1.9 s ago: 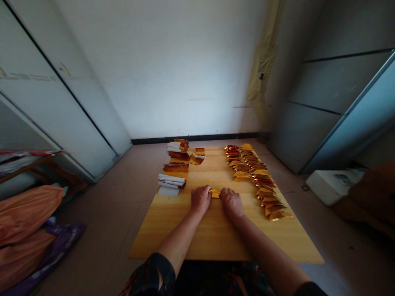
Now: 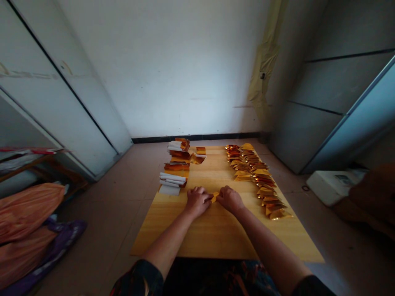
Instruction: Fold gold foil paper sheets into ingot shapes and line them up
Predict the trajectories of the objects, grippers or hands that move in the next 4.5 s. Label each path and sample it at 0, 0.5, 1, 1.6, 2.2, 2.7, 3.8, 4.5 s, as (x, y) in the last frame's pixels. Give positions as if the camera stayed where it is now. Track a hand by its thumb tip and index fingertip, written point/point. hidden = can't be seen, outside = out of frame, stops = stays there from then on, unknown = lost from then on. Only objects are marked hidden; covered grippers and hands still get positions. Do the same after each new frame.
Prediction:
gold foil paper ingot: (215, 197) (216, 197) (217, 196) (217, 194) (215, 195) (216, 194) (221, 192) (239, 187)
left hand: (211, 201)/(213, 197) (210, 202)/(213, 196) (214, 202)/(214, 198) (210, 196)/(211, 198) (209, 194)/(210, 196) (209, 195)/(211, 196) (211, 192)/(211, 196) (228, 187)/(227, 190)
right hand: (220, 196)/(221, 196) (223, 198)/(222, 195) (225, 196)/(222, 196) (219, 196)/(221, 194) (220, 195)/(221, 195) (223, 194)/(222, 195) (228, 195)/(229, 193) (235, 212)/(235, 217)

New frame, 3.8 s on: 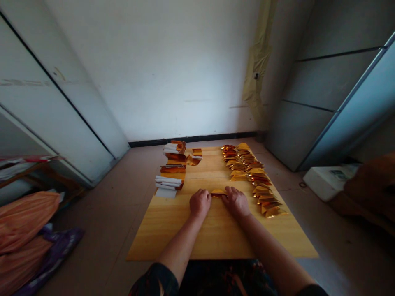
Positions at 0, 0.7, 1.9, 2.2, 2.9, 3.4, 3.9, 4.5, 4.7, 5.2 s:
gold foil paper ingot: (218, 193) (235, 187) (240, 183) stops
left hand: (208, 194)/(207, 198) (224, 188)/(223, 190) (232, 183)/(231, 185) (233, 184)/(232, 185) (232, 183)/(231, 185) (233, 182)/(231, 184) (227, 188)/(225, 187) (180, 182)/(177, 186) (178, 181)/(175, 185) (181, 188)/(177, 188)
right hand: (224, 196)/(226, 193) (231, 212)/(231, 218) stops

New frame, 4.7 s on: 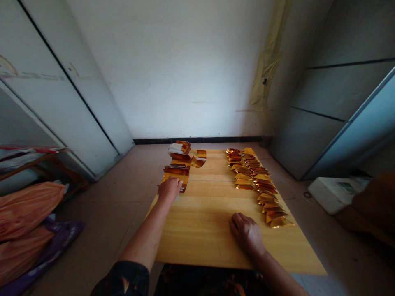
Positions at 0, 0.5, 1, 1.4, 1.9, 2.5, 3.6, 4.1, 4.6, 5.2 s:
white-backed gold foil sheet: hidden hidden (172, 178) (172, 178) (171, 178) (170, 178) (212, 194) (214, 200) (213, 204) (213, 213)
left hand: (182, 182)/(179, 186) (184, 189)/(180, 188) (185, 187)/(182, 183) (182, 185)/(181, 187) (185, 186)/(180, 185) (179, 185)/(183, 186) (209, 203)/(210, 199) (210, 202)/(209, 191) (206, 199)/(203, 186) (206, 208)/(213, 204)
right hand: (234, 219)/(234, 226) (233, 220)/(234, 226) (234, 219)/(234, 226) (234, 220)/(234, 226) (234, 220)/(234, 226) (234, 219)/(234, 226) (228, 207)/(232, 189) (222, 202)/(222, 193) (221, 204)/(221, 196) (226, 211)/(220, 213)

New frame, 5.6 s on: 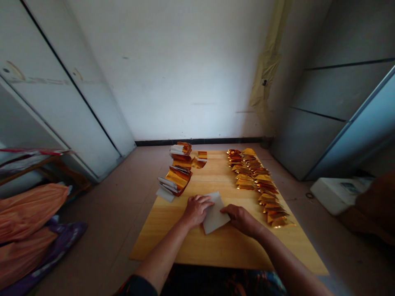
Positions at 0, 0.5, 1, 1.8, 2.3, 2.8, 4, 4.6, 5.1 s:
white-backed gold foil sheet: (215, 212) (208, 200) stops
left hand: (204, 210)/(215, 204) (198, 204)/(207, 194) (200, 207)/(208, 203) (198, 205)/(206, 205) (207, 207)/(205, 204) (204, 210)/(205, 206) (203, 209)/(206, 202) (201, 197)/(199, 201) (201, 197)/(199, 199)
right hand: (233, 221)/(220, 215) (218, 198)/(219, 200) (215, 196)/(218, 197) (216, 198)/(218, 193) (216, 198)/(218, 194) (211, 206)/(216, 192) (218, 208)/(214, 201) (218, 196)/(217, 192) (218, 197)/(217, 195)

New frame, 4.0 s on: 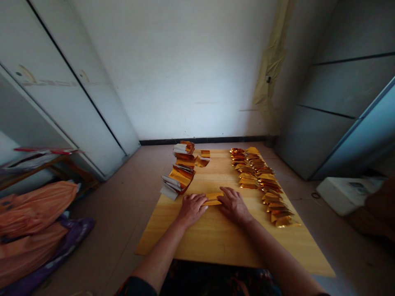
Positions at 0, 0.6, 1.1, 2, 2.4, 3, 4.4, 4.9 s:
left hand: (207, 207)/(209, 200) (204, 195)/(202, 200) (204, 195)/(202, 198) (209, 200)/(208, 199) (205, 202)/(208, 200) (205, 202)/(207, 195) (207, 208)/(209, 209) (206, 201)/(211, 200)
right hand: (221, 206)/(217, 200) (221, 195)/(220, 191) (221, 195)/(220, 194) (215, 200)/(220, 197) (224, 199)/(222, 196) (222, 197)/(221, 195) (227, 210)/(221, 206) (225, 202)/(226, 207)

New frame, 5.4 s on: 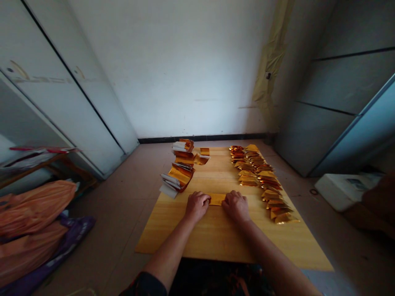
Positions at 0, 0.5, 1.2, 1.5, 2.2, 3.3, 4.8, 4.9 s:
white-backed gold foil sheet: (217, 199) (215, 200) (215, 199) (216, 199) (217, 204) (216, 207) (219, 210) (219, 210)
left hand: (206, 201)/(211, 200) (206, 202)/(209, 203) (208, 203)/(208, 201) (204, 203)/(209, 201) (205, 212)/(208, 212) (207, 211)/(211, 210) (212, 210)/(211, 213) (212, 210)/(211, 213)
right hand: (225, 201)/(227, 203) (223, 201)/(222, 202) (222, 203)/(223, 201) (228, 203)/(224, 200) (232, 209)/(227, 211) (228, 208)/(224, 208) (222, 201)/(218, 195) (222, 200)/(217, 192)

